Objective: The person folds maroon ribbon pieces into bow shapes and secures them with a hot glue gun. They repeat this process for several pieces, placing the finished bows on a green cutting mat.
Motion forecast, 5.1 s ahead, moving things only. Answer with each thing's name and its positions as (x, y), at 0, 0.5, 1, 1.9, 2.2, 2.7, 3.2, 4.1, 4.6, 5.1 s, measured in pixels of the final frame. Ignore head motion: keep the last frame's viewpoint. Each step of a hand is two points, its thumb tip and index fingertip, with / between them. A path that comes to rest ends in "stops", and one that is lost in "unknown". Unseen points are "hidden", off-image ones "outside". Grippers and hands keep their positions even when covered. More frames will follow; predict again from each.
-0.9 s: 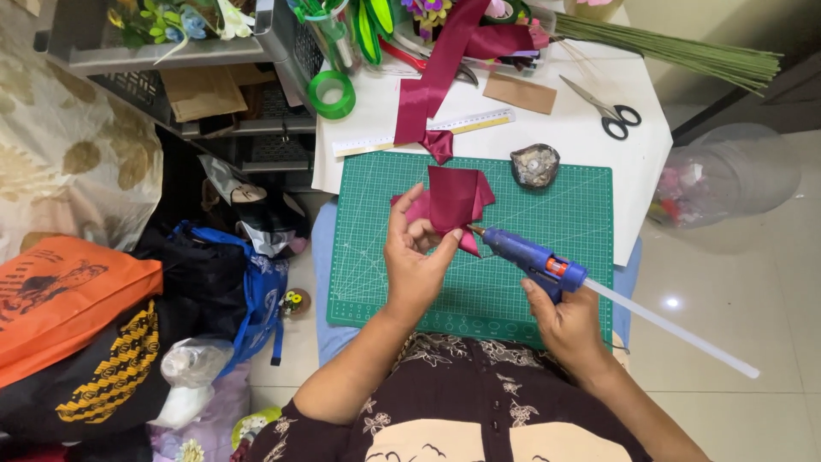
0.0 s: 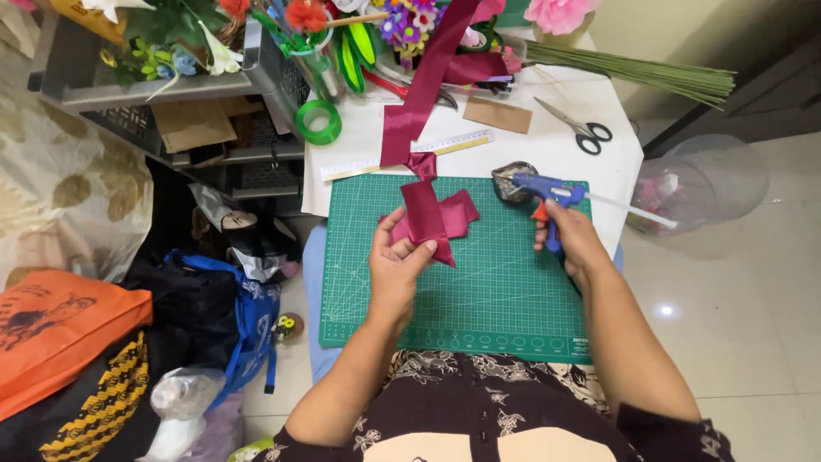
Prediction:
maroon ribbon piece: (425, 216) (430, 210) (452, 220) (458, 222) (457, 223) (464, 225) (479, 226) (484, 251) (476, 257) (464, 277)
left hand: (434, 243)/(402, 209) (441, 237)/(408, 200) (458, 249)/(427, 204) (464, 257)/(432, 210) (466, 259)/(433, 211) (470, 262)/(442, 209) (481, 271)/(439, 215) (470, 284)/(461, 230) (465, 263)/(472, 252) (470, 268)/(475, 262)
right hand: (545, 202)/(540, 217) (550, 212)/(563, 205) (471, 263)/(469, 263) (473, 254)/(476, 259) (474, 255)/(477, 261) (470, 261)/(475, 255) (474, 256)/(480, 263) (491, 250)/(499, 231) (489, 251)/(496, 227) (488, 268)/(472, 266)

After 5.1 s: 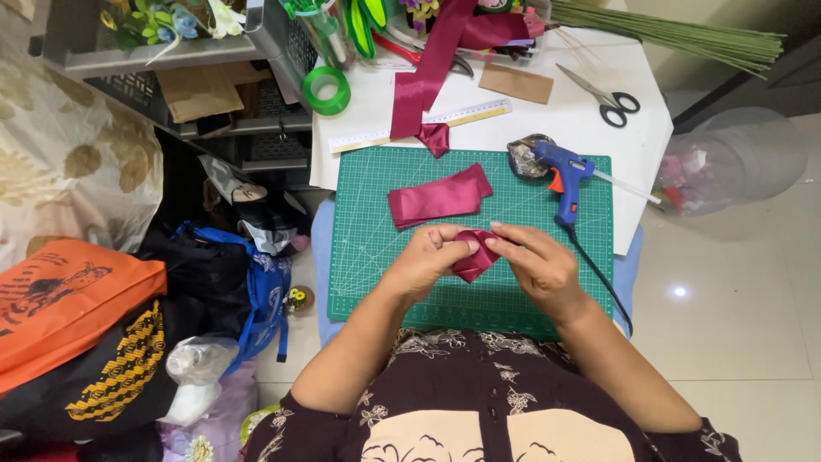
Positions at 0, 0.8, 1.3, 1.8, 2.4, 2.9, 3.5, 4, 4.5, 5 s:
blue hot glue gun: (567, 164) (567, 164) (567, 164) (567, 164) (567, 164) (567, 164) (563, 222) (548, 236) (538, 242) (539, 247)
maroon ribbon piece: (475, 253) (479, 252) (478, 252) (475, 250) (475, 255) (459, 228) stops
left hand: (481, 244)/(486, 238) (481, 241)/(485, 235) (479, 241)/(486, 237) (487, 253)/(485, 229) (476, 253)/(478, 226) (454, 223)/(452, 206) (449, 214)/(440, 196) (450, 217)/(438, 195) (449, 217)/(436, 195) (448, 219)/(442, 199)
right hand: (499, 245)/(483, 242) (493, 254)/(495, 220) (488, 254)/(493, 220) (488, 254)/(492, 220) (486, 258)/(487, 222) (561, 210)/(581, 195) (545, 241)/(540, 252) (538, 257)/(537, 283) (534, 264)/(533, 280) (532, 268)/(537, 292)

